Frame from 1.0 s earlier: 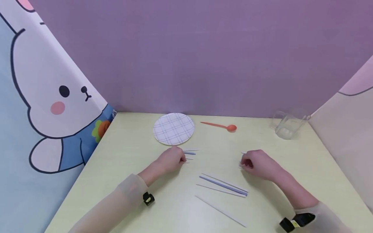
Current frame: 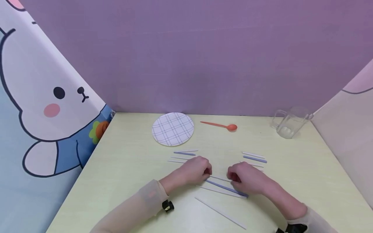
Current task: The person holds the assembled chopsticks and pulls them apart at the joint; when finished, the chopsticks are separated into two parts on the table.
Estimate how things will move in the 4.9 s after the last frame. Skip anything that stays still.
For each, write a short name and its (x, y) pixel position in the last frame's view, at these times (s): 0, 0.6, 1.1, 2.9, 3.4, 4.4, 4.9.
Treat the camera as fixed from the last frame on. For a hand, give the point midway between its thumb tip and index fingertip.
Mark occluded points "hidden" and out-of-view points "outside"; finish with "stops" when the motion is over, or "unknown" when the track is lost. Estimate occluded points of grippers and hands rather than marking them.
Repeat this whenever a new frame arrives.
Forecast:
white two-piece chopstick: (224, 180) (219, 151) (217, 149) (233, 137) (263, 145) (248, 168) (248, 172)
left hand: (208, 176) (209, 155) (210, 153) (200, 149) (183, 154) (185, 165) (184, 166)
right hand: (230, 182) (225, 155) (222, 154) (237, 139) (256, 145) (248, 171) (247, 173)

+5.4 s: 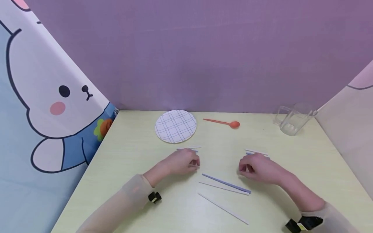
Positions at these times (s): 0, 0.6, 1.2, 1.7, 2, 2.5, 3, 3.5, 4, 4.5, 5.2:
blue two-piece chopstick: (226, 183) (222, 181) (220, 161) (218, 160) (236, 163) (248, 170) (249, 174) (250, 175) hidden hidden hidden
white two-piece chopstick: (224, 188) (224, 188) (224, 188) (224, 188) (224, 188) (224, 188) (224, 188) (224, 188) (224, 188) (224, 189) (218, 157)
left hand: (197, 167) (212, 178) (213, 162) (211, 160) (207, 160) (192, 163) (184, 167) (183, 168) (197, 171) (212, 186) (208, 159)
right hand: (240, 174) (227, 184) (226, 164) (226, 162) (230, 163) (243, 170) (246, 175) (246, 175) (235, 182) (230, 193) (225, 160)

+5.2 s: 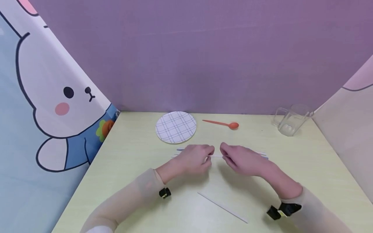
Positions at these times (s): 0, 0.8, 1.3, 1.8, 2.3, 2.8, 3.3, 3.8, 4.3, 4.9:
white two-piece chopstick: (217, 156) (213, 152) (214, 151) (225, 147) (258, 149) (252, 166) (249, 176) (249, 179) (250, 175) hidden
left hand: (207, 159) (205, 155) (205, 154) (197, 153) (183, 152) (184, 164) (184, 170) (184, 172) (185, 170) (194, 173)
right hand: (224, 159) (219, 157) (220, 156) (228, 151) (254, 152) (250, 167) (248, 178) (248, 181) (249, 176) (244, 176)

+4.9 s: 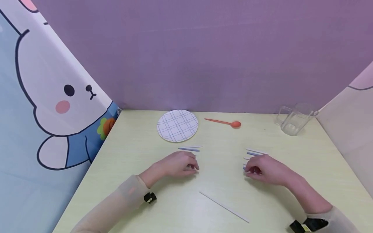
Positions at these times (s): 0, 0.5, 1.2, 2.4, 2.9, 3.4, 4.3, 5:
white two-piece chopstick: (224, 207) (224, 207) (223, 205) (219, 155) (217, 151) (218, 151) (254, 150) hidden
left hand: (196, 172) (210, 183) (213, 197) (210, 158) (209, 155) (206, 153) (189, 149) unknown
right hand: (246, 176) (234, 185) (232, 207) (224, 158) (222, 156) (226, 155) (252, 152) unknown

